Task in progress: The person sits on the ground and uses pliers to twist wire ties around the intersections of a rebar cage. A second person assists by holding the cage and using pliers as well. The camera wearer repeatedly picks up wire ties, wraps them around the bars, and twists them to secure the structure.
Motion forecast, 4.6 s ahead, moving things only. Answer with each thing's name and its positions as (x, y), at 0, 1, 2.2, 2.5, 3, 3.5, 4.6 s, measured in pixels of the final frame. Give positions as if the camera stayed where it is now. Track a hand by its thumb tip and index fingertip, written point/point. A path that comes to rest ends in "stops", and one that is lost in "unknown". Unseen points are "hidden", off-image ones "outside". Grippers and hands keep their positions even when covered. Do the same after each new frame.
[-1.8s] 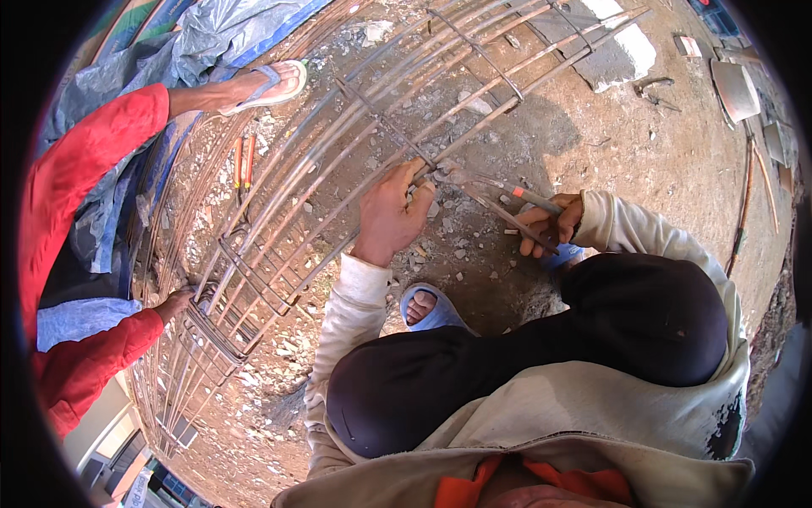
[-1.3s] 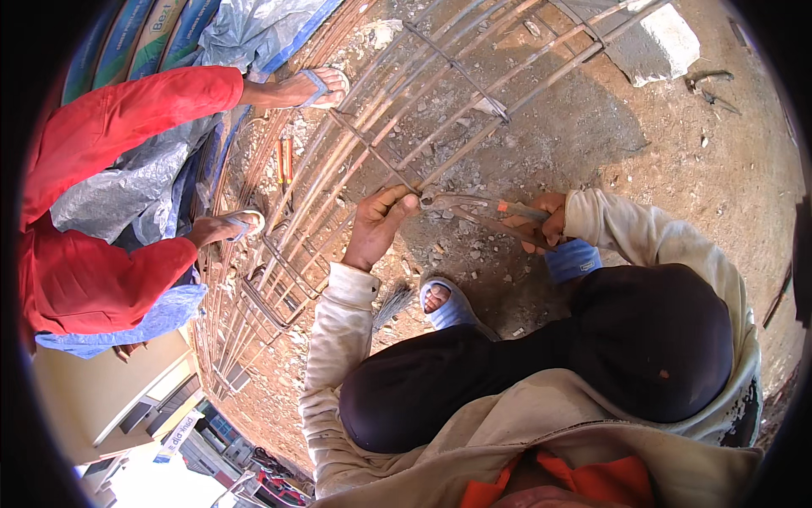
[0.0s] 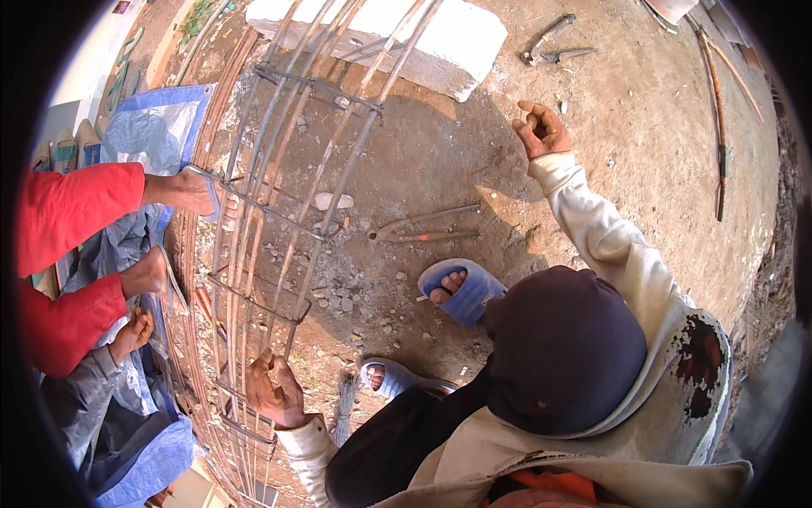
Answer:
left hand: (279, 357)/(267, 352) (357, 330)/(355, 313) (252, 357)/(261, 361) (261, 334)/(267, 335) (257, 351)/(248, 351) (274, 348)/(269, 336) (247, 354)/(238, 347)
right hand: (507, 133)/(512, 111) (378, 307)/(377, 304) (406, 386)/(407, 380) (393, 383)/(392, 376) (368, 362)/(368, 357) (373, 364)/(372, 358) (324, 333)/(315, 325)

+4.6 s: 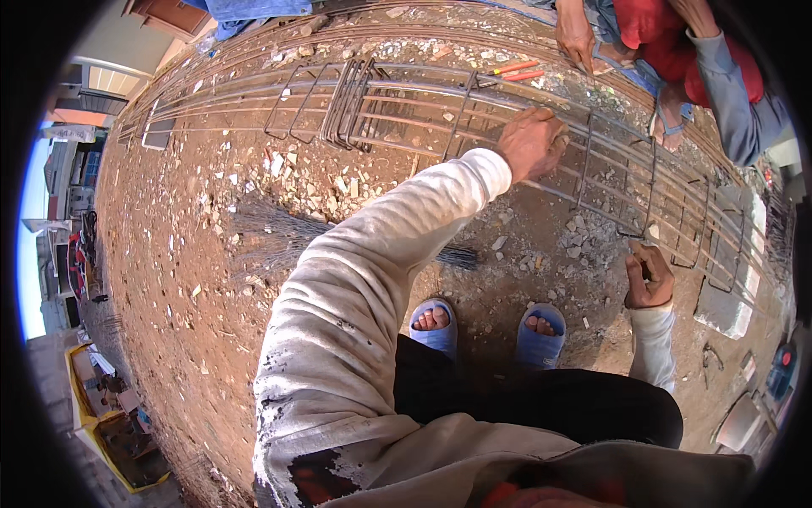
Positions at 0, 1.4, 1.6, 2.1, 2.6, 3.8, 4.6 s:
bunch of long rebar rods: (565, 136) (565, 136) (565, 136) (585, 145) (580, 140) (572, 150) (583, 167)
left hand: (562, 143)/(560, 130) (529, 167)/(531, 135) (541, 155)/(533, 133) (555, 146)/(551, 129) (545, 148)/(543, 133) (530, 138)/(522, 122) (526, 146)/(535, 130)
right hand: (631, 260)/(629, 248) (695, 257)/(694, 259) (697, 258)/(696, 259) (705, 254)/(704, 253) (702, 239)/(702, 239) (700, 224)/(697, 224) (706, 231)/(704, 229)

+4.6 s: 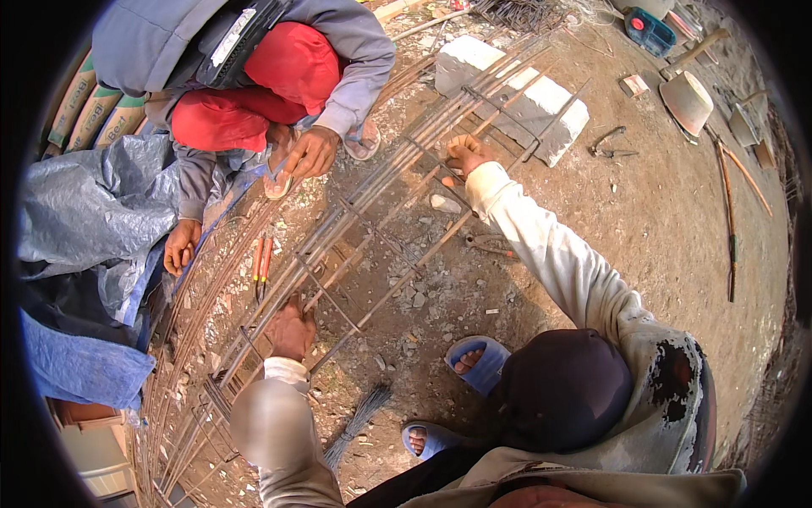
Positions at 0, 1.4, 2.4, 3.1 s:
bunch of long rebar rods: (345, 263) (327, 258) (339, 257) (327, 268)
left hand: (306, 311)/(299, 293) (297, 305)/(279, 290) (315, 312)/(295, 310) (322, 320)/(283, 292)
right hand: (449, 146)/(447, 147) (467, 126)/(453, 97) (463, 134)/(466, 108) (494, 197)/(489, 184)

